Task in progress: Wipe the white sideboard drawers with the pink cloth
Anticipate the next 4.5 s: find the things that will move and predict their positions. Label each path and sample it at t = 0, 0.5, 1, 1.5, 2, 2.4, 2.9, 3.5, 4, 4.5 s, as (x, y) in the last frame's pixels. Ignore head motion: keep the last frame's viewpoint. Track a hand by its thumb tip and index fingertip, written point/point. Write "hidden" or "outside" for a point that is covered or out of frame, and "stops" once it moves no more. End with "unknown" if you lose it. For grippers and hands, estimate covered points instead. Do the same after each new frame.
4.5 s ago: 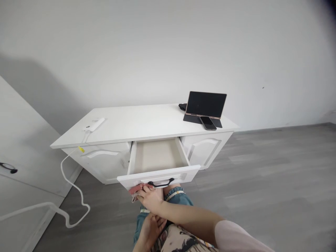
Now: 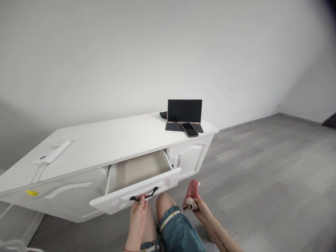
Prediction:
pink cloth: hidden (184, 201) (177, 204) (184, 200) (190, 200) (193, 201) (203, 204) (206, 207) (204, 220) hidden
white drawer with black handle: (141, 192) (140, 173) (140, 166) stops
white drawer with black handle: hidden (145, 181) (145, 181) (144, 181) (144, 181) (144, 184) (147, 203) (150, 221) stops
left hand: (144, 197)/(142, 197) (142, 175)/(139, 176) (140, 168)/(138, 171) (141, 185)/(137, 184) (144, 182)/(143, 181) (145, 187)/(144, 184) (147, 206)/(146, 205) (150, 223)/(148, 226) stops

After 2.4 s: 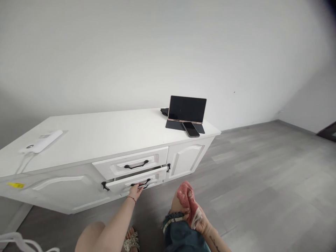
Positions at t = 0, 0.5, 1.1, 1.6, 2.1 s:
pink cloth: (188, 202) (199, 206) (202, 209) (198, 223) hidden
white drawer with black handle: (139, 181) (141, 200) (142, 218) stops
left hand: (140, 184)/(139, 180) (141, 202)/(139, 201) (142, 220)/(140, 223) stops
right hand: (191, 200)/(187, 203) (197, 207)/(198, 208) (202, 210)/(202, 210) (208, 216)/(198, 218) unknown

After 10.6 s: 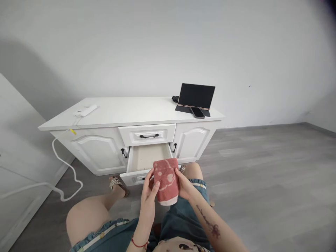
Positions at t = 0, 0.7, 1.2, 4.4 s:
pink cloth: (166, 181) (167, 193) (177, 188) (138, 176)
left hand: (157, 180)/(153, 170) (159, 190)/(160, 184) (153, 193)/(151, 190) (130, 193)/(125, 194)

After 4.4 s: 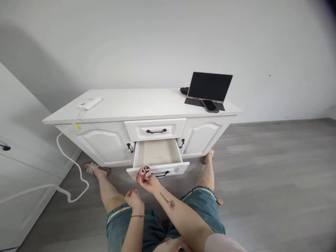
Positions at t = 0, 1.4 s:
pink cloth: (145, 173) (180, 172)
left hand: (137, 190)/(132, 191) (158, 173)/(156, 176)
right hand: (145, 171)/(141, 173) (180, 170)/(177, 170)

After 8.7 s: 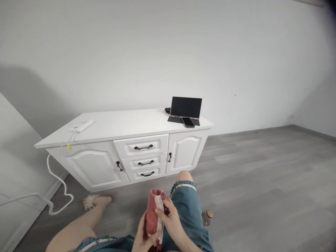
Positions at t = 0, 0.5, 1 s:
pink cloth: (155, 213) (153, 210) (153, 196)
right hand: (156, 209)/(156, 209) (155, 204)/(156, 206) (153, 190)/(152, 186)

